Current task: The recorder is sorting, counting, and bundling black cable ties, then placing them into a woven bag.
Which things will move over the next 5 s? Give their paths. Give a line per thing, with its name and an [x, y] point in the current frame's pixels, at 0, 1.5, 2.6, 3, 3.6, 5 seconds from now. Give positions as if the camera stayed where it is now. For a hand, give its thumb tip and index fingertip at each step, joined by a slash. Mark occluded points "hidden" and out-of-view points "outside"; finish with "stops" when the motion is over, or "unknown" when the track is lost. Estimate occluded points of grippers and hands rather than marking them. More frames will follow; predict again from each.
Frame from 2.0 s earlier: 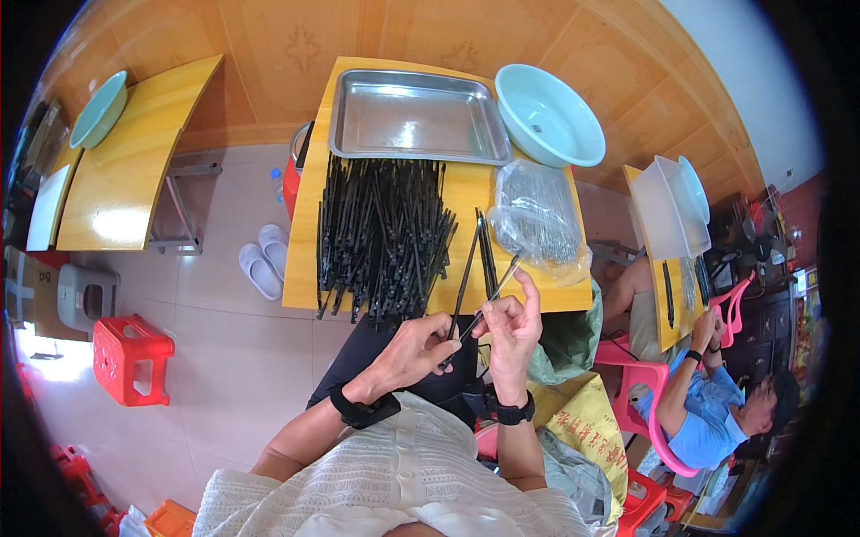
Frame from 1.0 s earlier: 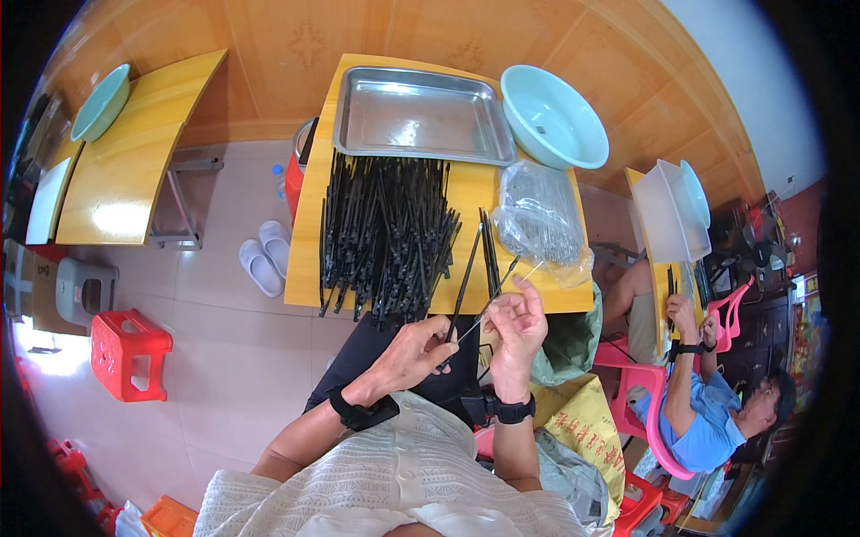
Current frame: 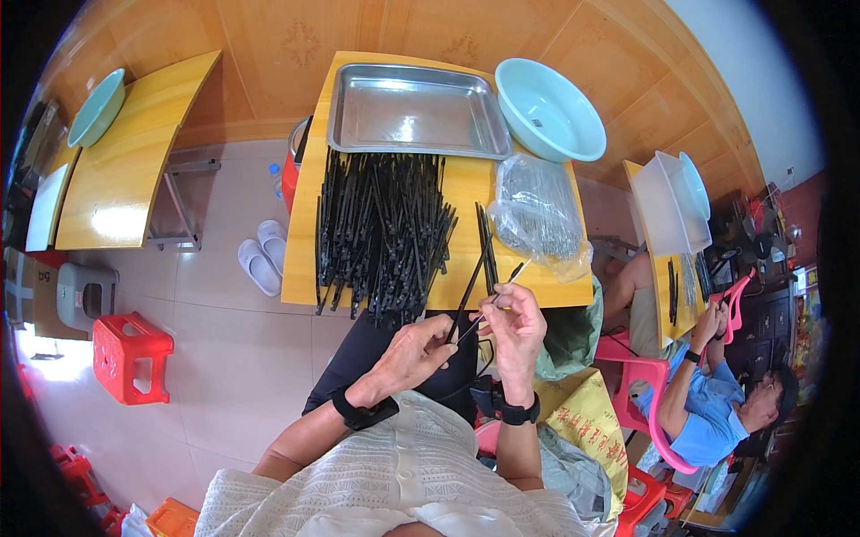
black hinged rib: [468, 294] [468, 303] [461, 299] [463, 298] [482, 269] hidden
left hand: [452, 350]/[447, 342] [451, 348]/[451, 342] [458, 340]/[458, 345] [452, 339]/[457, 332] [462, 324]/[456, 292] [454, 362]/[456, 352]
right hand: [487, 307]/[498, 287] [479, 312]/[494, 291] [474, 310]/[488, 290] [473, 312]/[485, 289] [481, 325]/[489, 299] [442, 262]/[452, 253]

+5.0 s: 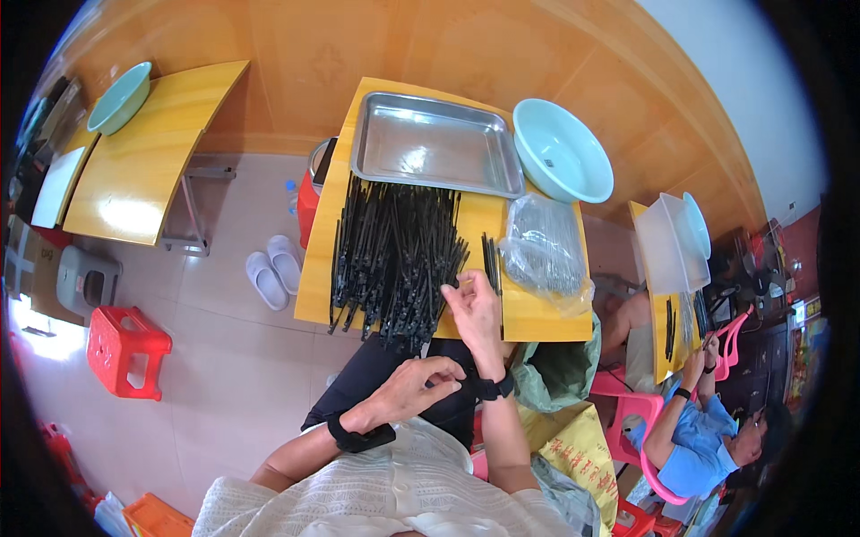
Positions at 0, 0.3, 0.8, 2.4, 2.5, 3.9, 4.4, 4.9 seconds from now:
black hinged rib: hidden [442, 300] [468, 323] [447, 321] [446, 320] [461, 309] stops
left hand: [457, 387]/[460, 378] [451, 382]/[455, 374] [459, 374]/[466, 369] [452, 362]/[456, 353] [452, 362]/[455, 353] [463, 373]/[469, 343] [465, 380]/[471, 341] [463, 384]/[469, 340]
right hand: [451, 292]/[461, 284] [445, 304]/[454, 286] [478, 366]/[483, 340] [543, 252]/[548, 255] [544, 252]/[549, 255] [499, 335]/[497, 328] [483, 346]/[485, 341] [482, 350]/[483, 346]

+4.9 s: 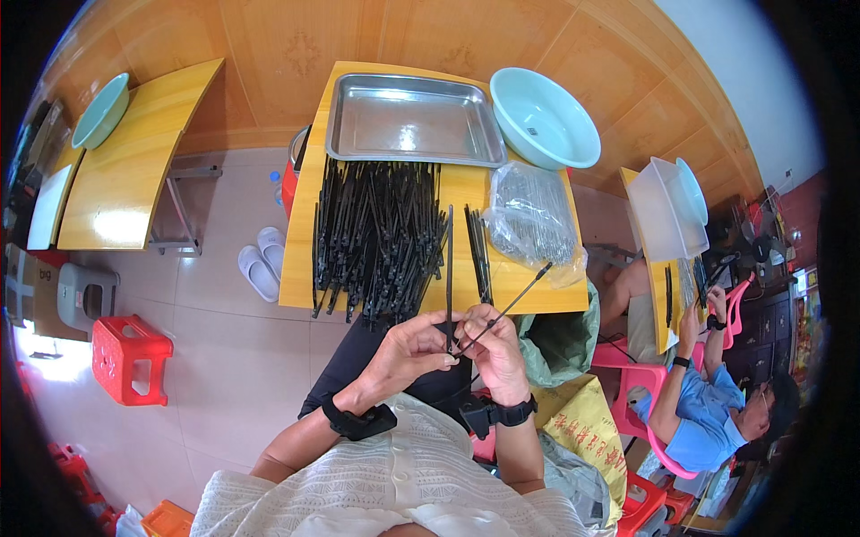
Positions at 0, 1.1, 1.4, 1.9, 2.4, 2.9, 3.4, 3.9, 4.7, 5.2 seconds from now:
black hinged rib: [449, 286] [439, 294] [434, 293] [446, 292] [453, 292] [448, 297] [455, 301] [441, 297] [478, 254] hidden
thin metal wire: [473, 332] [485, 300] [477, 299] [481, 317] [483, 309] [482, 303] hidden hidden hidden hidden
left hand: [452, 362]/[456, 317] [448, 349]/[447, 350] [446, 345]/[445, 346] [446, 349]/[440, 350] [445, 352]/[441, 352] [446, 346]/[446, 339] [442, 342]/[442, 338] [448, 333]/[438, 324] [452, 372]/[456, 363] [449, 389]/[451, 386]
right hand: [470, 326]/[470, 322] [480, 317]/[484, 306] [479, 319]/[479, 312] [479, 313]/[485, 297] [477, 313]/[495, 292] [464, 322]/[481, 299] [458, 318]/[482, 286] [445, 360]/[453, 325] [467, 300]/[475, 285] [427, 287]/[434, 279]

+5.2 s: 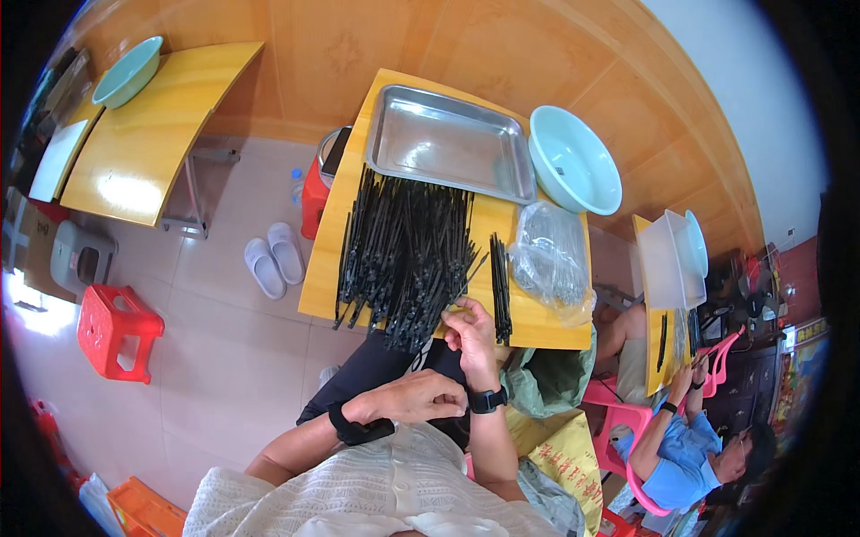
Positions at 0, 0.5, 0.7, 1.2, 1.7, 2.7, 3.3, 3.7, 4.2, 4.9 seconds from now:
bundle of black sticks: [406, 252] [406, 252] [406, 252] [406, 252] [406, 252] [406, 252] [405, 253] [403, 259] [410, 268] [415, 278]
left hand: [458, 412]/[460, 409] [456, 406]/[459, 401] [456, 406]/[459, 401] [454, 409]/[457, 404] [451, 412]/[454, 407] [337, 232]/[329, 230] [413, 218]/[367, 224] [410, 225]/[363, 227] [421, 232]/[404, 254] [429, 243]/[415, 256]
right hand: [446, 311]/[452, 304] [455, 310]/[454, 312] [449, 308]/[450, 313] [466, 320]/[466, 321] outside [474, 262]/[486, 258] [415, 225]/[452, 242] [412, 233]/[438, 249] [418, 240]/[421, 252] [434, 250]/[421, 254]

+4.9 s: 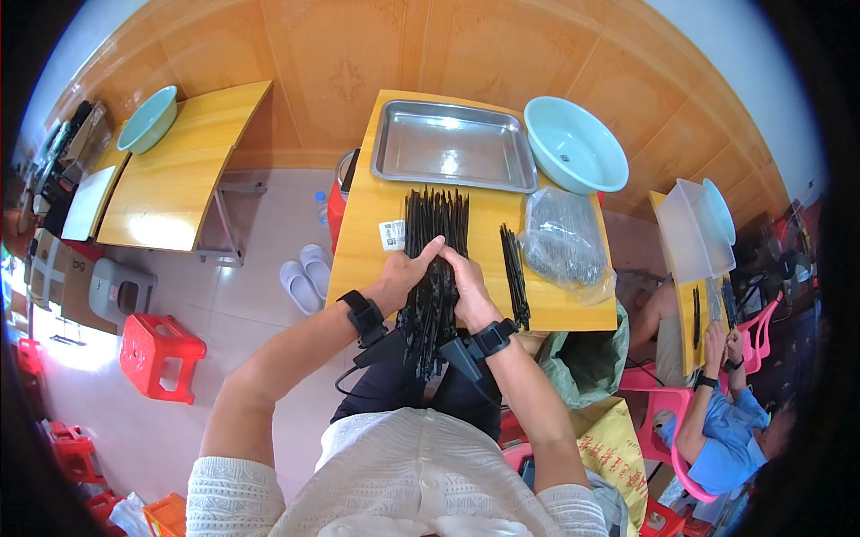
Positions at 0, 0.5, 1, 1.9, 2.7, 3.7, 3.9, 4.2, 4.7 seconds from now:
bundle of black sticks: [431, 274] [428, 278] [419, 278] [414, 280] [426, 271] [461, 120] [464, 170] [462, 187] [439, 192]
left hand: [439, 239]/[430, 254] [435, 246]/[431, 263] [421, 245]/[425, 265] [414, 248]/[418, 265] unknown
right hand: [444, 245]/[435, 251] [438, 248]/[427, 257] [426, 250]/[419, 259] [421, 252]/[411, 260] [435, 254]/[429, 254] [468, 156]/[486, 120] [454, 207]/[480, 171] [446, 227]/[475, 190] [430, 237]/[452, 191]

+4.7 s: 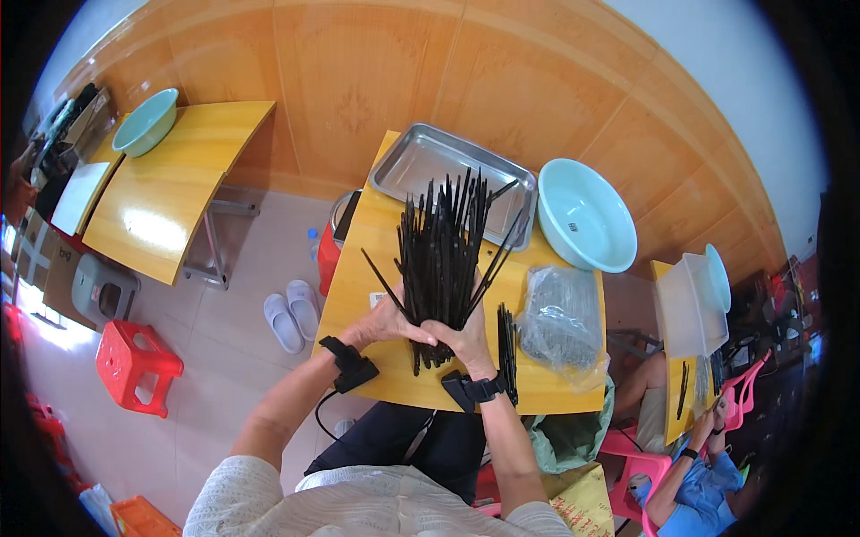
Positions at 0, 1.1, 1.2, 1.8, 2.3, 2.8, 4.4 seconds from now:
bundle of black sticks: [441, 268] [447, 193] [447, 193] [448, 192] [439, 221] stops
steel tray: [453, 185] [453, 185] [453, 185] [453, 185] [453, 185] [453, 185] [447, 210]
black hinged rib: hidden [372, 268] [372, 268] [372, 268] [372, 268] [372, 268] [372, 181]
left hand: [437, 348]/[436, 276] [460, 175]/[447, 188] [461, 175]/[447, 188] [440, 180]/[423, 193] [424, 212]/[405, 227] [379, 215]/[376, 214] [358, 204]/[351, 184]
right hand: [426, 321]/[455, 269] [464, 168]/[448, 176] [463, 168]/[447, 176] [465, 177]/[451, 184] [468, 208]/[461, 223] [492, 261]/[498, 258] [428, 274]/[415, 272]

